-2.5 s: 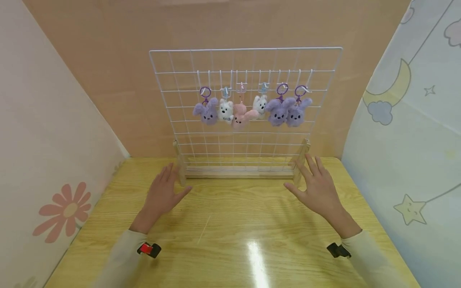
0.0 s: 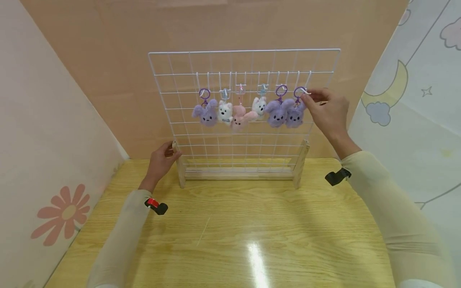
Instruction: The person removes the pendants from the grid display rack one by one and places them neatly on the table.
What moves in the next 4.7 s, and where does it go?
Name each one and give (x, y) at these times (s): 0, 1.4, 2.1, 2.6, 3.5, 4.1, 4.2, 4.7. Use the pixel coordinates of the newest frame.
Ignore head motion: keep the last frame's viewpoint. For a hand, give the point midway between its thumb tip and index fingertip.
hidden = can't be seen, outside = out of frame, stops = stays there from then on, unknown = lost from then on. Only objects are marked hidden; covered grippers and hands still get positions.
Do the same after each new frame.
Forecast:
purple plush bunny keychain: (295, 115) (298, 115) (302, 120) (307, 130) (306, 155) (305, 171) (304, 174) (303, 187)
right hand: (309, 91) (314, 91) (322, 94) (326, 105) (324, 138) (324, 155) (323, 160) (320, 174)

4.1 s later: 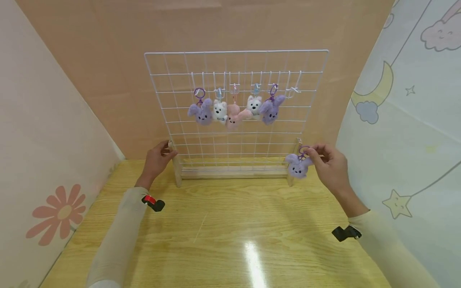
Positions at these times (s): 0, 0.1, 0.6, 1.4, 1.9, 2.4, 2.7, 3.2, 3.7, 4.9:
purple plush bunny keychain: (297, 167) (297, 171) (296, 183) (293, 204) (289, 217) (287, 215) (285, 212) stops
right hand: (315, 152) (314, 156) (311, 170) (306, 193) (301, 206) (298, 202) (294, 197) (290, 196) (287, 197) (297, 170)

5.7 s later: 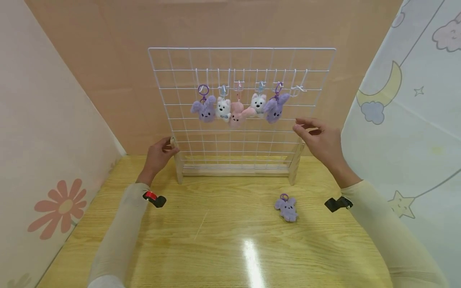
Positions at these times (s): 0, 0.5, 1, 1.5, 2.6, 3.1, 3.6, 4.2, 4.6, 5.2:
purple plush bunny keychain: (274, 110) (274, 110) (274, 110) (274, 110) (273, 110) (274, 112) (276, 115) (277, 127) (277, 140) (270, 167)
right hand: (300, 122) (294, 104) (288, 96) (286, 89) (283, 91) (285, 92) (288, 95) (291, 108) (291, 124) (283, 156)

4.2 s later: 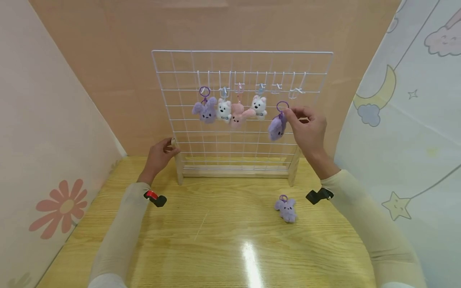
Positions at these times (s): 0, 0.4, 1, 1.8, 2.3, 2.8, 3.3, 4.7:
purple plush bunny keychain: (277, 128) (277, 141) (270, 168) (267, 194) (268, 205) (266, 213) (263, 208) (262, 206)
right hand: (290, 110) (290, 125) (282, 156) (280, 187) (281, 199) (277, 206) (273, 197) (267, 196)

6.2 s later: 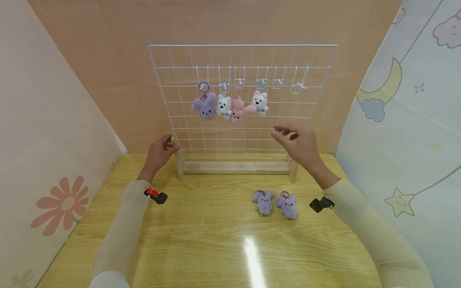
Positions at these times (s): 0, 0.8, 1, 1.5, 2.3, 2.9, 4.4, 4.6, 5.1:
white plush bear keychain: (260, 102) (260, 102) (260, 102) (259, 102) (259, 102) (259, 104) (259, 146) (257, 153) (253, 167)
right hand: (277, 130) (272, 93) (270, 90) (267, 87) (266, 87) (267, 89) (267, 135) (265, 144) (259, 160)

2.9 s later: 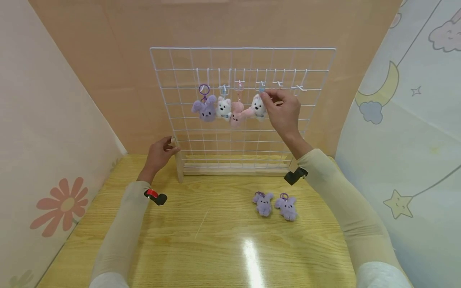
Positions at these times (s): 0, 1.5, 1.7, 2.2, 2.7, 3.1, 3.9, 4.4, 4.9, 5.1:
white plush bear keychain: (259, 106) (259, 148) (257, 155) (252, 169) (247, 182) (245, 192) (243, 209) (243, 207) stops
right hand: (267, 91) (266, 137) (264, 146) (259, 162) (252, 176) (250, 186) (246, 205) (246, 202) (245, 197) (244, 196)

